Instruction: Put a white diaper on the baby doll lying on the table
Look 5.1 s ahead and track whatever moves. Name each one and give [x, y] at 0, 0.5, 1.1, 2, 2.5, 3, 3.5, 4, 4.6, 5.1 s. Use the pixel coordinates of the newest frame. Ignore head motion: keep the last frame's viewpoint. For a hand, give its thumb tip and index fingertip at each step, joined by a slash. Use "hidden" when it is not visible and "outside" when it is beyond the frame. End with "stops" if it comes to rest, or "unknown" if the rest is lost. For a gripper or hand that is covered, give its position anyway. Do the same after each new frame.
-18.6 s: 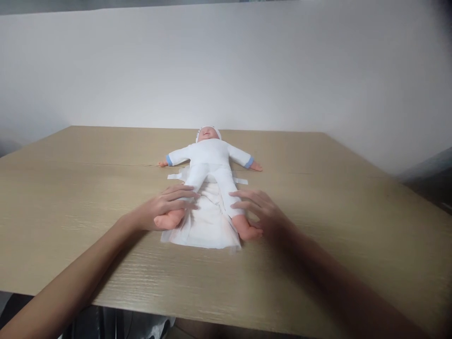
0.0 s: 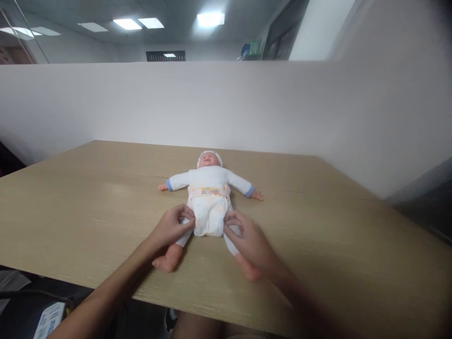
left hand: [197, 221]/[195, 219] [198, 220]/[198, 225] [200, 216]/[196, 217] [199, 205]/[199, 216] [198, 204]/[192, 220] [199, 206]/[192, 218] [202, 219]/[201, 226] [206, 227]/[201, 229] [204, 238]/[202, 226] [197, 239]/[197, 228]
right hand: [225, 225]/[224, 222] [225, 225]/[222, 225] [223, 222]/[223, 222] [218, 209]/[219, 217] [223, 205]/[218, 211] [219, 210]/[220, 220] [215, 222]/[218, 227] [212, 227]/[213, 223] [213, 230]/[216, 227] [216, 244]/[216, 228]

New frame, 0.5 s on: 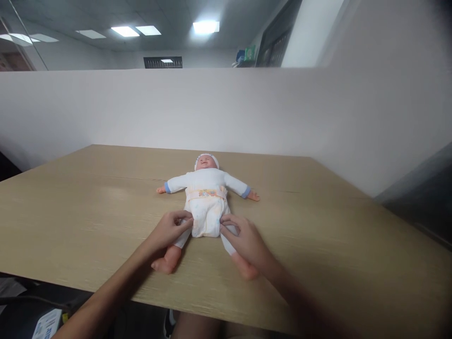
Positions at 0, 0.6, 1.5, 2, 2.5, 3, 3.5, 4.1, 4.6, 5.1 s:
left hand: [196, 221]/[195, 226] [197, 217]/[194, 218] [196, 206]/[196, 217] [195, 206]/[190, 221] [196, 207]/[190, 220] [199, 220]/[198, 228] [204, 227]/[199, 230] [202, 239]/[200, 227] [194, 240]/[195, 229] [191, 238]/[193, 230]
right hand: [222, 225]/[219, 225] [220, 222]/[220, 223] [215, 210]/[216, 218] [220, 206]/[215, 213] [216, 211]/[217, 221] [212, 223]/[215, 227] [209, 227]/[211, 224] [210, 231]/[214, 228] [214, 244]/[214, 229] [214, 243]/[215, 228]

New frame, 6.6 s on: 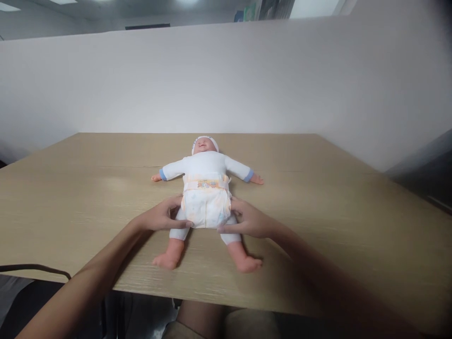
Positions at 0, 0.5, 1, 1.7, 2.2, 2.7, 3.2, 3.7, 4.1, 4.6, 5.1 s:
left hand: [193, 225]/[202, 207] [193, 223]/[199, 213] [195, 223]/[202, 208] [195, 221]/[203, 206] [189, 193]/[195, 208] [190, 196]/[189, 213] [197, 213]/[197, 214] [198, 229]/[200, 218] [192, 231]/[199, 218] [188, 229]/[195, 219] [190, 215]/[196, 212]
right hand: [217, 231]/[212, 216] [217, 228]/[211, 216] [216, 229]/[210, 214] [214, 227]/[213, 218] [222, 196]/[225, 214] unknown

